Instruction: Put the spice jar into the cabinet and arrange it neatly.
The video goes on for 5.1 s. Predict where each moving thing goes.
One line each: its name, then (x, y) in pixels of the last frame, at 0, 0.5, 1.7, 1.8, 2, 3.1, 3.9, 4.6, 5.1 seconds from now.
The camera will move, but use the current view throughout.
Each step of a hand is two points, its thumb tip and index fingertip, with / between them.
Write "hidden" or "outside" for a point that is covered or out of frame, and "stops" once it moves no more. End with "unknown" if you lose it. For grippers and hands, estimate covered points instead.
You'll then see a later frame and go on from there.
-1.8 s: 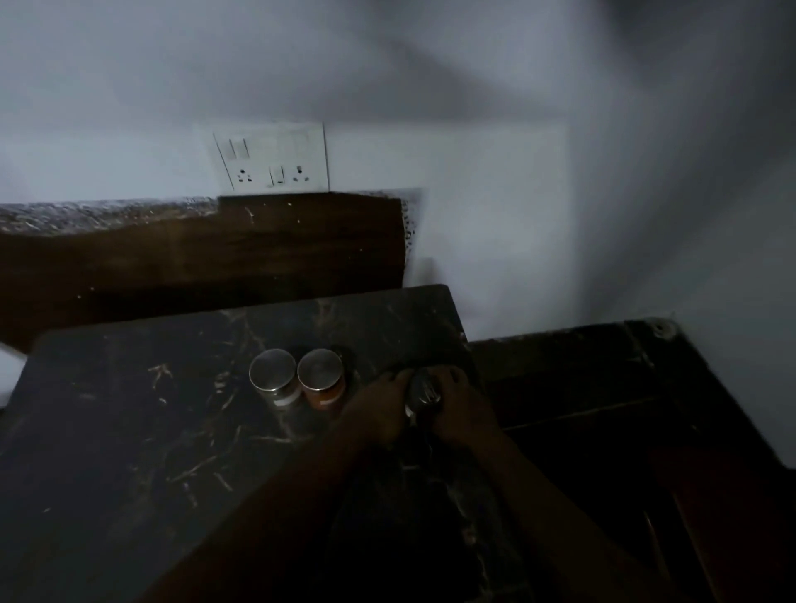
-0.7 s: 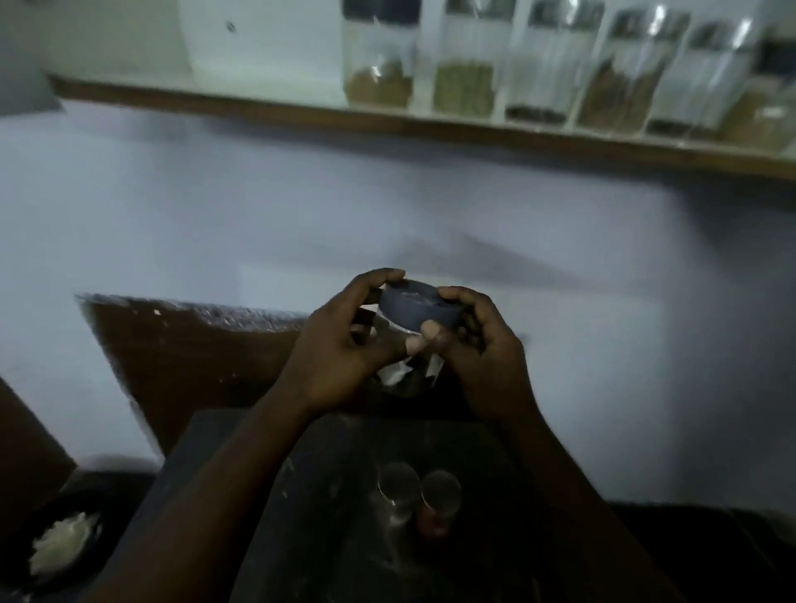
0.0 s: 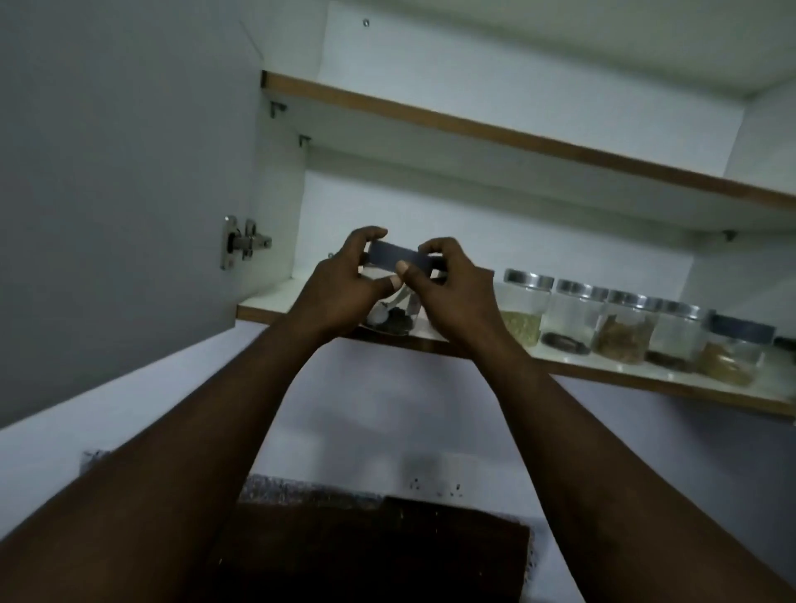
dark-lidded black pepper jar with white spoon: (393, 288) (411, 284) hidden hidden hidden (410, 286) stops
steel-lidded jar of red chilli powder: hidden hidden outside outside outside (432, 496) (343, 280) (361, 276) (361, 276)
left hand: (401, 276)/(387, 229) (403, 307)/(386, 232) outside outside outside (432, 486)/(426, 429) (344, 270)/(328, 220) (348, 295)/(333, 256) outside
right hand: (401, 262)/(419, 250) (406, 287)/(427, 239) outside outside outside (444, 481)/(446, 428) (331, 256)/(356, 236) (400, 327)/(404, 317) outside

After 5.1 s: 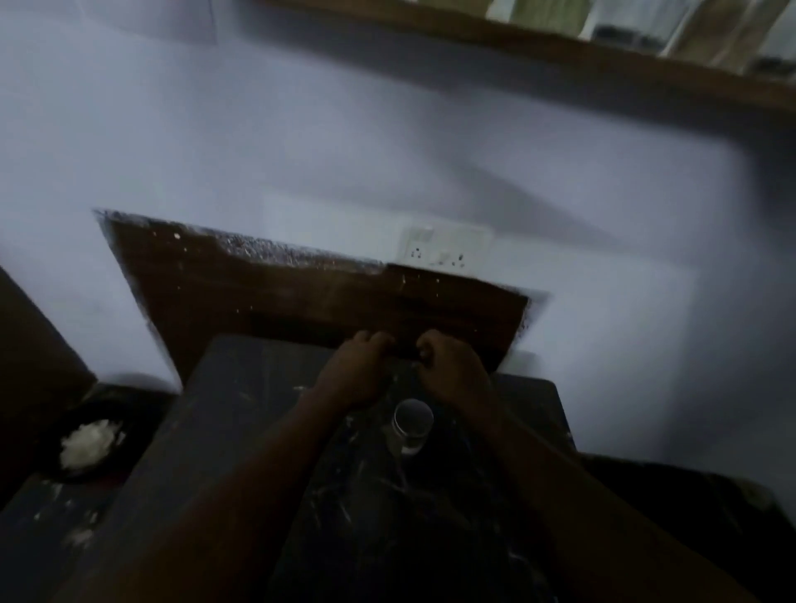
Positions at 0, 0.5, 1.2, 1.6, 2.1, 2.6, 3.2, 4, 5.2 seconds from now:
steel-lidded jar of cinnamon sticks: (410, 426) (410, 430) (350, 325) (271, 154) outside outside outside hidden hidden
left hand: (394, 378)/(390, 344) (403, 451)/(396, 399) (347, 332)/(334, 290) (276, 162)/(239, 85) outside outside outside outside outside
right hand: (414, 364)/(418, 349) (401, 443)/(430, 402) (342, 330)/(370, 291) (259, 139)/(303, 90) outside outside outside outside outside

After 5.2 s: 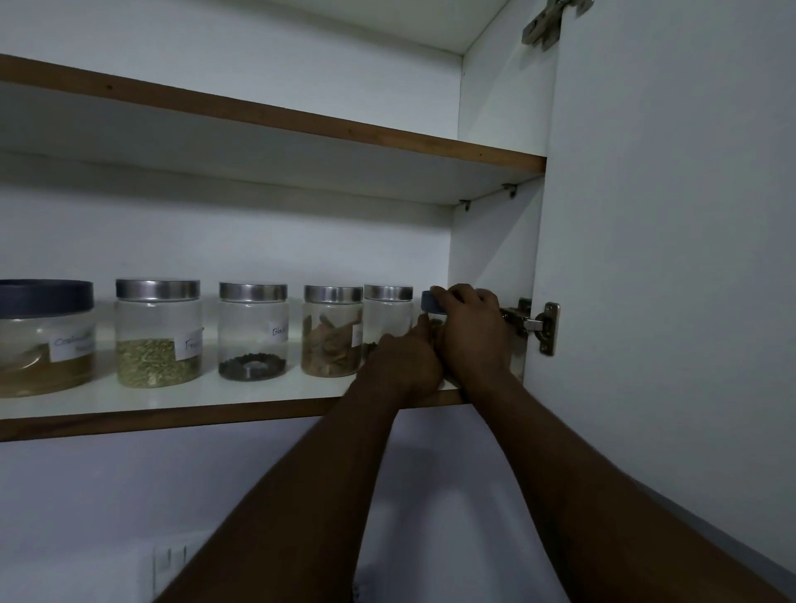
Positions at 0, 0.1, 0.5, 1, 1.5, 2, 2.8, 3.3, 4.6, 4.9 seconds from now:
steel-lidded jar of black peppercorns: (252, 331) (252, 331) (252, 331) (252, 331) (252, 331) (252, 331) (252, 331) (252, 331) (267, 323) (283, 326)
steel-lidded jar of cinnamon bark: (332, 331) (332, 331) (332, 331) (332, 331) (332, 331) (332, 331) (332, 321) (350, 325) (343, 327) (343, 327)
steel-lidded jar of cloves: (388, 318) (388, 318) (388, 318) (388, 318) (380, 309) (399, 316) (416, 328) (403, 328) stops
left hand: (441, 366)/(428, 319) (442, 367)/(435, 335) (443, 360)/(424, 352) (418, 355)/(393, 321) (411, 342)/(375, 301) (410, 327)/(370, 283) (355, 338)/(304, 270) (365, 348)/(308, 280) (297, 332)/(250, 282) (302, 332)/(252, 273)
right hand: (434, 326)/(436, 292) (432, 325)/(431, 291) (436, 309)/(432, 294) (425, 305)/(422, 280) (418, 304)/(409, 279) (400, 323)/(409, 284) (391, 339)/(437, 280) (385, 337)/(426, 281) stops

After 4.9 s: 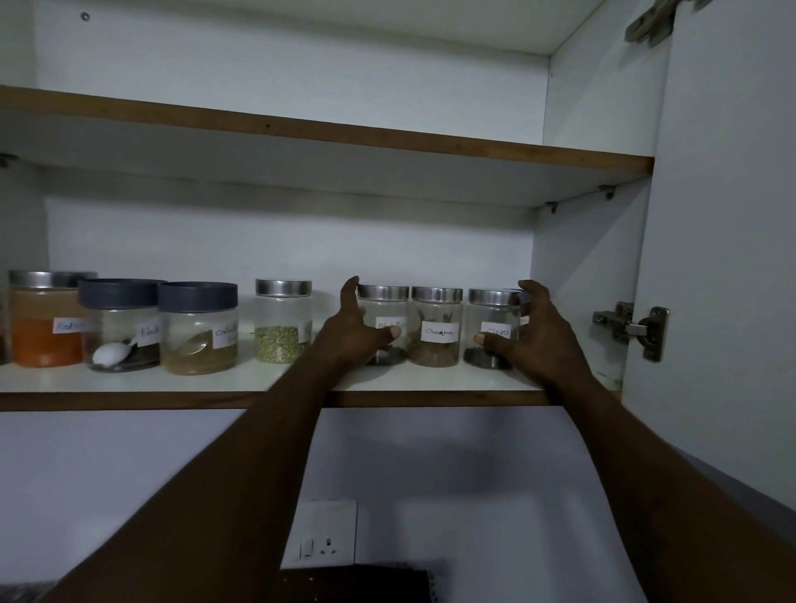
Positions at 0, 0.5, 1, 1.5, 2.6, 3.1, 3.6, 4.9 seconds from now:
dark-lidded black pepper jar with white spoon: (122, 324) (122, 324) (122, 324) (122, 324) (122, 324) (122, 324) (122, 324) (151, 318)
dark-lidded jar of coriander powder: (199, 327) (199, 327) (199, 327) (199, 327) (199, 327) (199, 327) (227, 319) (273, 318)
steel-lidded jar of green fennel seeds: (282, 321) (282, 321) (286, 317) (292, 319) (330, 318) stops
left hand: (401, 330)/(355, 276) (396, 327)/(355, 293) (295, 328)/(275, 305) (286, 344)/(260, 316) (306, 356)/(297, 323) (227, 340)/(223, 320) (224, 334)/(195, 324) (151, 332)/(110, 305)
right hand: (477, 337)/(520, 283) (482, 336)/(522, 283) (453, 321)/(492, 278) (285, 342)/(327, 295) (307, 331)/(348, 298) (292, 329)/(316, 294) (214, 338)/(251, 294) (144, 341)/(183, 283)

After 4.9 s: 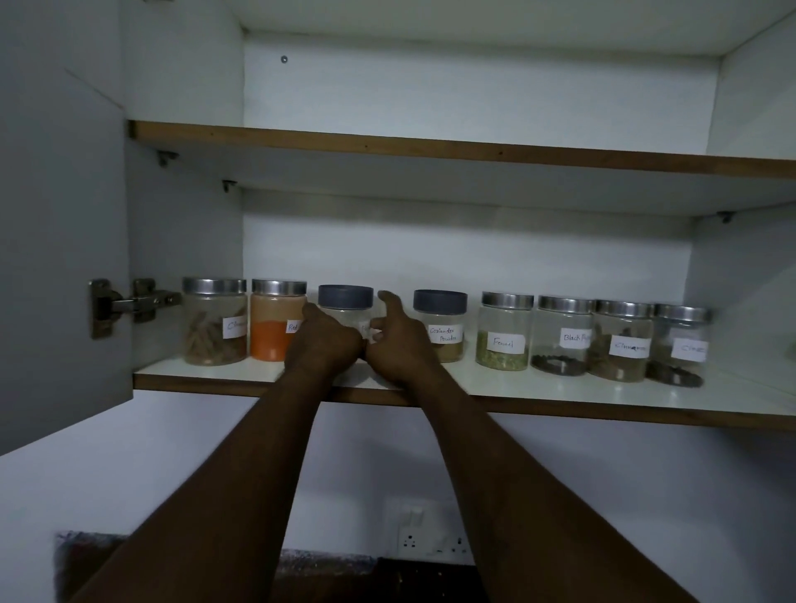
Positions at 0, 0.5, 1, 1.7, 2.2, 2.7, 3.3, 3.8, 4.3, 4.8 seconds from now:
dark-lidded black pepper jar with white spoon: (346, 322) (386, 323) stops
steel-lidded jar of red chilli powder: (276, 320) (276, 320) (276, 320) (291, 316) (298, 317) (300, 307) (300, 307) (300, 307) (302, 317) (306, 316)
steel-lidded jar of cinnamon sticks: (214, 321) (214, 321) (214, 321) (214, 321) (214, 321) (236, 312) (247, 312) (253, 311) (254, 311) (260, 311)
left hand: (362, 335)/(322, 310) (370, 353)/(349, 304) (375, 347)/(353, 305) (303, 331)/(260, 312) (240, 348)/(213, 320) (259, 324)/(209, 310) (276, 325)/(224, 261) (277, 321)/(229, 263) (275, 337)/(230, 258) (277, 338)/(239, 261)
right hand: (359, 343)/(382, 292) (384, 340)/(416, 300) (388, 337)/(416, 299) (290, 352)/(312, 299) (296, 345)/(308, 309) (251, 360)/(255, 282) (264, 347)/(267, 316) (269, 343)/(273, 321) (310, 305)/(340, 263) (290, 309)/(313, 276)

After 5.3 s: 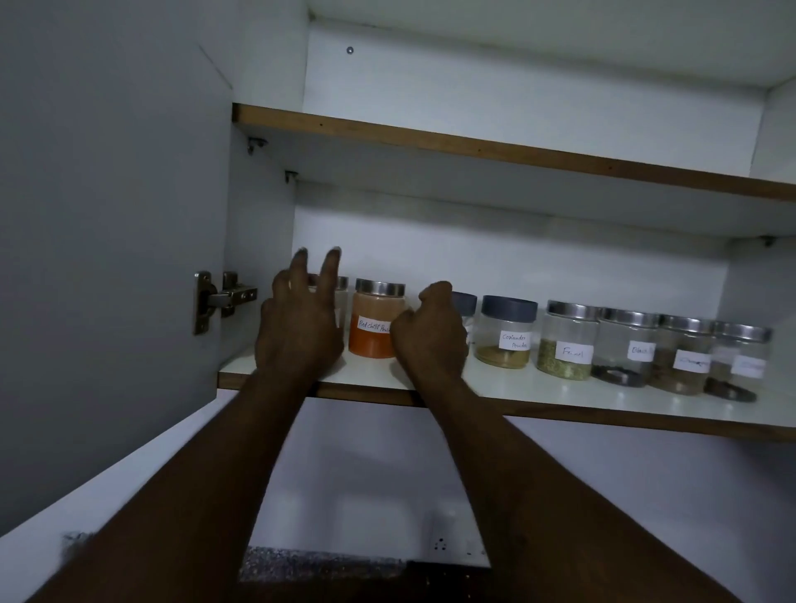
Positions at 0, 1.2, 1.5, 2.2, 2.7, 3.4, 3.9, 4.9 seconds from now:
steel-lidded jar of black peppercorns: (626, 348) (626, 348) (634, 345) (647, 344) stops
steel-lidded jar of cinnamon bark: (682, 354) (682, 354) (682, 354) (682, 354) (682, 354) (682, 354) (682, 354) (668, 343)
steel-lidded jar of cloves: (738, 362) (738, 362) (738, 362) (738, 362) (738, 362) (707, 350) (683, 343) (698, 343)
dark-lidded jar of tan spice powder: hidden (793, 356) (793, 356) (793, 356) (793, 356) (762, 353) (745, 351) (751, 351)
left hand: (343, 332)/(329, 249) (696, 392)/(668, 361) (678, 370)/(618, 339) (659, 371)/(643, 293) (753, 403)/(751, 395) (721, 386)/(689, 356) (700, 385)/(681, 370) (662, 384)/(633, 367)
right hand: (404, 310)/(424, 295) (761, 410)/outside (743, 401)/(786, 383) (741, 398)/(788, 381) (742, 393)/(789, 353) (702, 372)/(740, 339) (701, 376)/(697, 357) (672, 380)/(676, 378)

